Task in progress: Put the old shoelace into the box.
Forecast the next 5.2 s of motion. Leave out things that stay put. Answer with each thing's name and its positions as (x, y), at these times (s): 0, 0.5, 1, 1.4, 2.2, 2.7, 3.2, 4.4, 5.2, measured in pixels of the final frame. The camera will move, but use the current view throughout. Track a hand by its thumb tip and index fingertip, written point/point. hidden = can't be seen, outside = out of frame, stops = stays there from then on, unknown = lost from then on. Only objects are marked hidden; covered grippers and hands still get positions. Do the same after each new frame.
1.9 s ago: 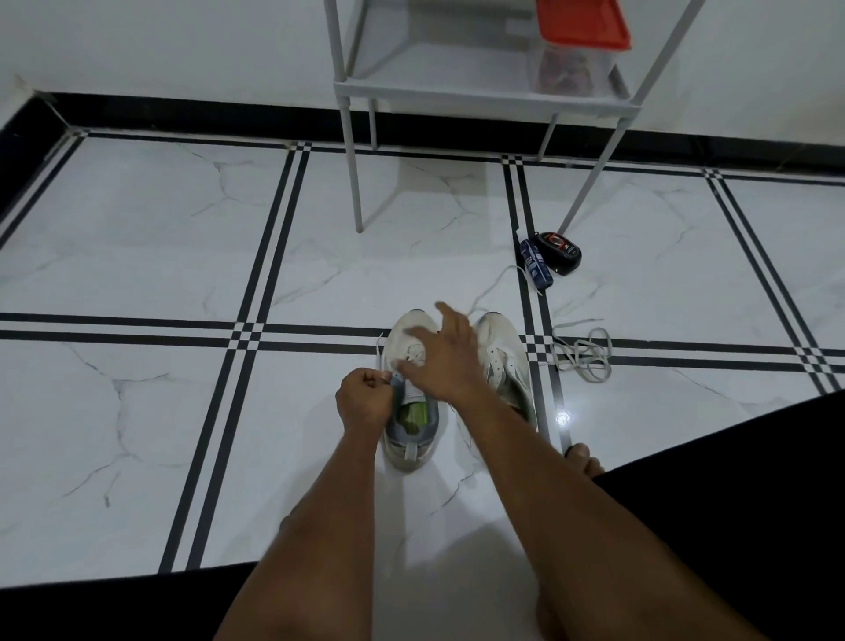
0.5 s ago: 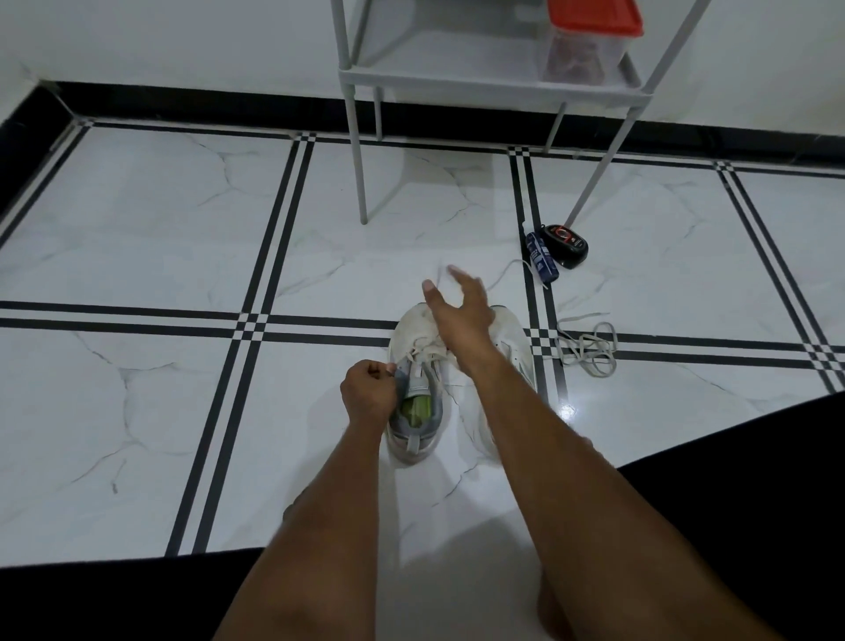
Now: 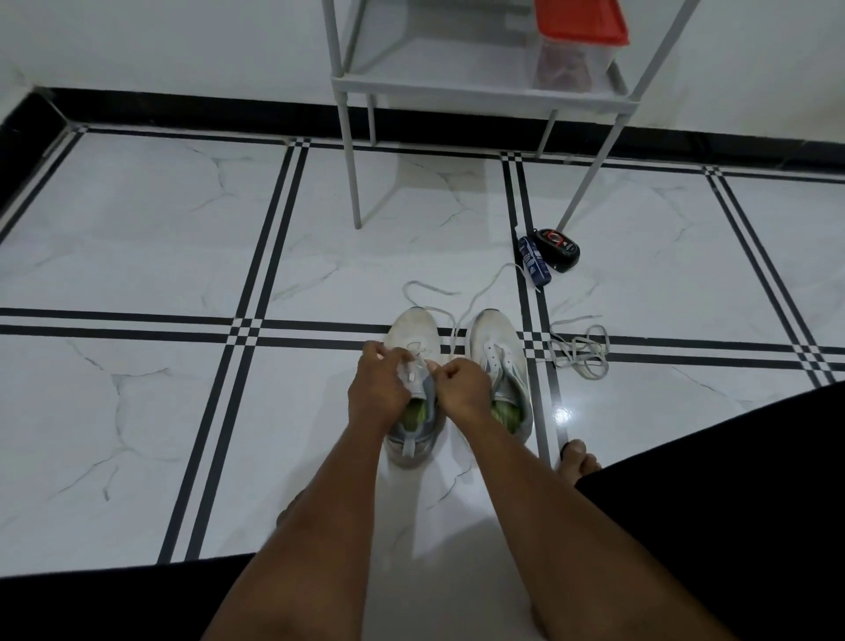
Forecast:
old white shoelace: (425, 344) (406, 350) (395, 343) (387, 350) (400, 354) (400, 354) (407, 353) (380, 361) (387, 358)
left hand: (404, 383)/(408, 362) (405, 356)/(404, 351) (381, 327)/(370, 318) (340, 323)/(337, 332) (377, 331)/(324, 312) (376, 376)/(370, 350) (411, 376)/(407, 363) (341, 327)/(323, 319) (405, 364)/(399, 351)
right hand: (432, 360)/(442, 387) (436, 367)/(441, 395) (435, 366)/(444, 394) (436, 367)/(445, 393) (433, 365)/(444, 391) (429, 375)/(428, 390) stops

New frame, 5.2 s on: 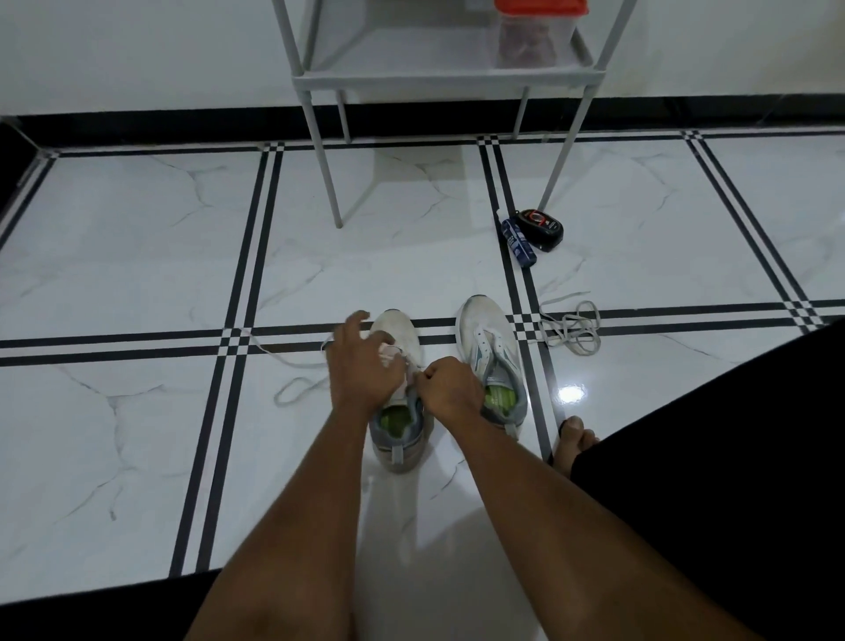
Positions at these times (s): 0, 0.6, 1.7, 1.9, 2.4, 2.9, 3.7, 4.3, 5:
old white shoelace: (376, 354) (351, 350) (402, 353) (382, 362) (384, 358) (434, 330) (375, 345) (360, 330) (356, 324)
left hand: (396, 359)/(389, 346) (363, 336)/(332, 337) (362, 381)/(367, 379) (364, 377)/(365, 378) (366, 377)/(367, 378) (362, 383)/(365, 379) (366, 346)/(370, 344) (347, 332)/(358, 334) (329, 329)/(338, 329)
right hand: (422, 372)/(429, 392) (420, 372)/(432, 395) (446, 312)/(458, 311) (386, 361)/(389, 340) (390, 347)/(396, 316) (461, 284)/(476, 285) (383, 401)/(413, 370) (391, 398)/(417, 369) (391, 398)/(417, 369)

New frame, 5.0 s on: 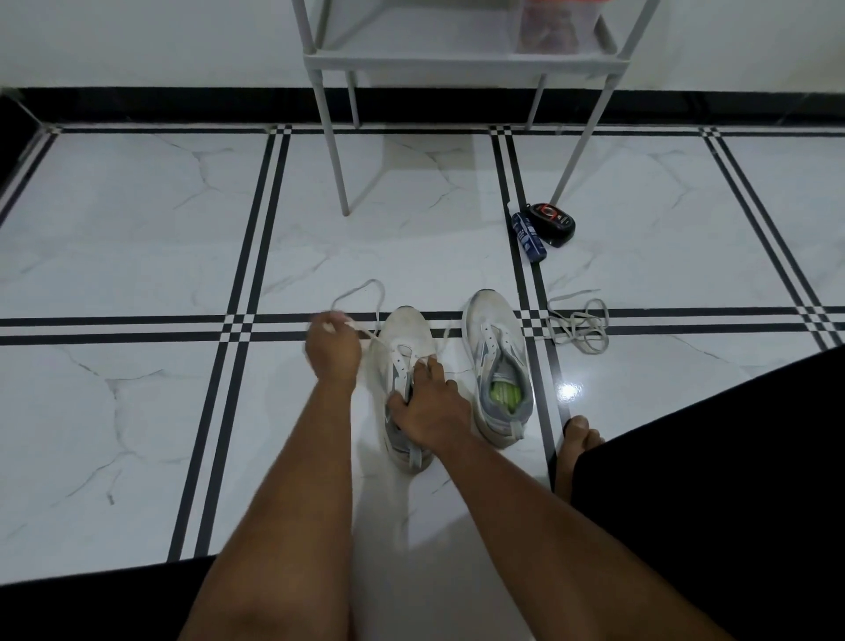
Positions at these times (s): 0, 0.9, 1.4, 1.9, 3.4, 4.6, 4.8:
old white shoelace: (362, 315) (360, 312) (357, 313) (355, 328) (353, 323) (361, 346) (377, 331)
left hand: (334, 319)/(343, 319) (392, 332)/(378, 335) (357, 330)/(358, 334) (356, 361)/(365, 351) (348, 342)/(354, 352) (354, 380)/(347, 379) (362, 350)/(362, 345)
right hand: (395, 391)/(421, 362) (395, 389)/(422, 362) (396, 389)/(421, 360) (396, 388)/(418, 360) (399, 384)/(424, 360) (390, 388)/(420, 361) (382, 376)/(429, 316)

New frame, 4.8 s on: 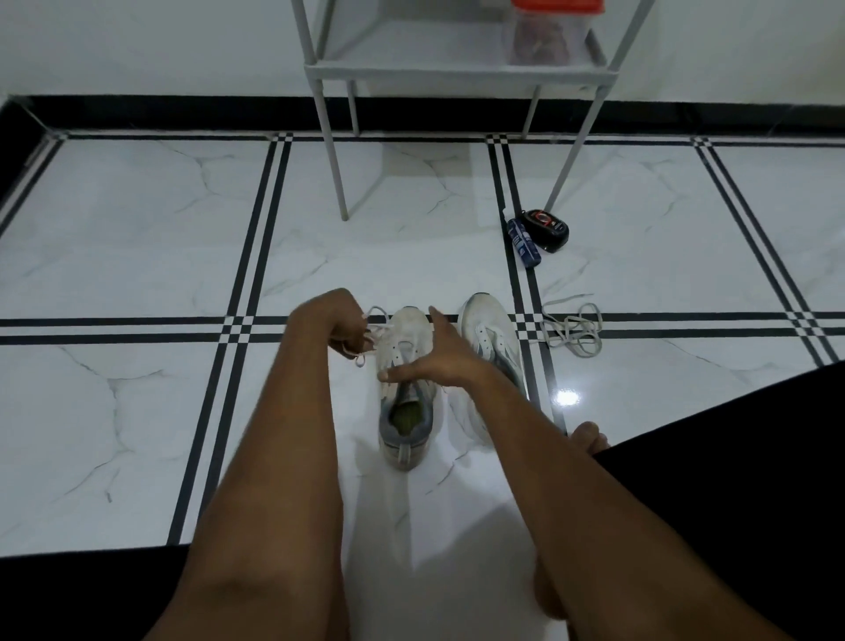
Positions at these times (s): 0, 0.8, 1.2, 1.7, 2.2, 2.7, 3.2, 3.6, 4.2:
white sneaker with green insole: (405, 390) (405, 390) (405, 390) (419, 383) (370, 375) (401, 341) stops
white sneaker with green insole: (492, 354) (492, 354) (492, 354) (495, 368) (424, 369) (405, 370) stops
old white shoelace: (374, 332) (557, 315) (574, 327) hidden hidden hidden hidden hidden hidden
clear plastic box: (549, 37) (549, 37) (549, 37) (549, 37) (549, 37) (549, 37) (549, 37) (546, 44) (578, 35)
red plastic lid: (557, 5) (557, 5) (557, 5) (557, 5) (557, 5) (557, 5) (557, 5) outside outside
left hand: (359, 350)/(359, 345) (549, 328)/(551, 321) (563, 335)/(567, 318) (447, 370)/(432, 346) (371, 362)/(377, 334) (393, 297)/(397, 289) (529, 67)/(536, 50) (542, 49)/outside outside
right hand: (378, 374)/(425, 317) (569, 307)/(555, 306) (595, 332)/(618, 330) (480, 360)/(501, 352) (411, 362)/(426, 350) (437, 317)/(431, 321) (587, 40)/(581, 49) (575, 15)/(586, 17) outside

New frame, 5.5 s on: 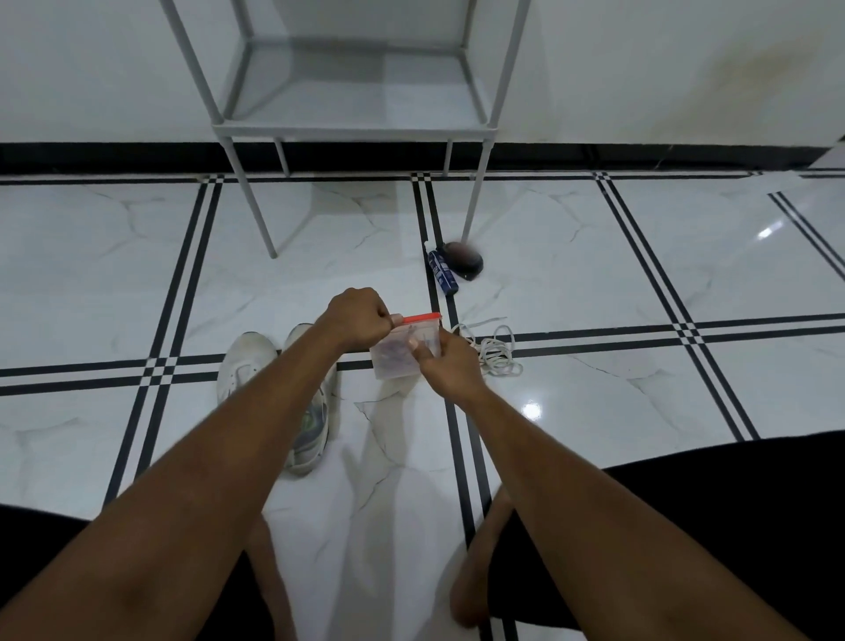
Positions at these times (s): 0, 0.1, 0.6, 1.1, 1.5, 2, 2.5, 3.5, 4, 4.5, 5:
bundle of new white shoelaces: hidden hidden hidden hidden (401, 346) (428, 310) (396, 357) (369, 329) (391, 337) (380, 335) (380, 323)
clear plastic box: (403, 349) (403, 348) (403, 349) (403, 354) (405, 359) (432, 325) (396, 363) (372, 333) (393, 340) stops
red plastic lid: (412, 320) (412, 318) (414, 320) (399, 313) (387, 307) (363, 345) (375, 359) (368, 346) (392, 351) (389, 342) (389, 342)
left hand: (399, 317)/(368, 335) (398, 317)/(368, 332) (393, 319)/(372, 335) (435, 303)/(402, 335) (374, 285)/(373, 276) (350, 350)/(331, 353) (362, 371)/(367, 385) (351, 351)/(353, 367) (358, 350)/(364, 367) (360, 339)/(375, 362) (365, 353)/(363, 363)
right hand: (413, 339)/(415, 336) (413, 338)/(416, 336) (411, 340)/(418, 341) (417, 348)/(424, 345) (416, 325)/(443, 365) (479, 326)/(466, 339) (424, 389)/(431, 371) (407, 346)/(424, 335) (423, 370)/(428, 385) (383, 373)/(377, 312) (393, 321)/(391, 325)

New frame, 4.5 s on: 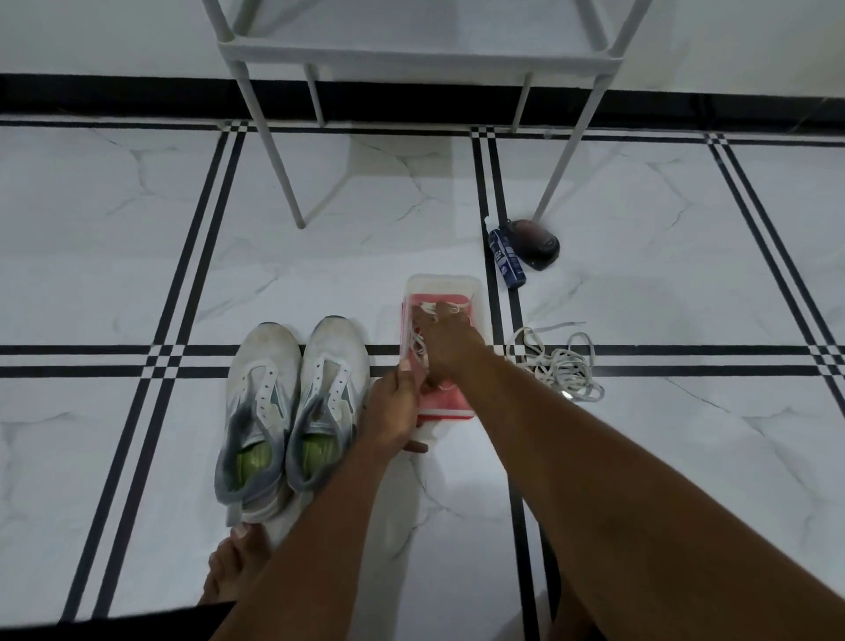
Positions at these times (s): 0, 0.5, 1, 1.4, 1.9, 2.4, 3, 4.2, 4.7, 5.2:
old white shoelace: (560, 367) (560, 367) (560, 367) (560, 367) (560, 367) (560, 367) (532, 358) (455, 346) (465, 336) hidden
bundle of new white shoelaces: (425, 337) (431, 326) (442, 427) (437, 470) (444, 481) (440, 466) (446, 466) (433, 473) stops
clear plastic box: (442, 344) (444, 341) (442, 328) (442, 328) (442, 328) (442, 328) (442, 328) (458, 326) (471, 314) (457, 333)
red plastic lid: (438, 358) (438, 358) (438, 358) (438, 358) (438, 358) (438, 358) (438, 358) (447, 348) (411, 334) (459, 318)
left hand: (403, 349)/(418, 375) (408, 367)/(403, 372) (399, 386)/(436, 421) (441, 457)/(395, 428) (460, 437)/(440, 439) (452, 489)/(423, 430) (469, 499)/(436, 432) (407, 363)/(408, 368) (391, 333)/(390, 347) (447, 346)/(428, 350)
right hand: (427, 387)/(423, 307) (447, 327)/(443, 332) (466, 458)/(456, 446) (446, 483)/(461, 424) (478, 506)/(453, 497) (499, 464)/(489, 458) (494, 389)/(518, 350) (483, 361)/(505, 343) (509, 357)/(506, 368) (481, 345)/(493, 314)

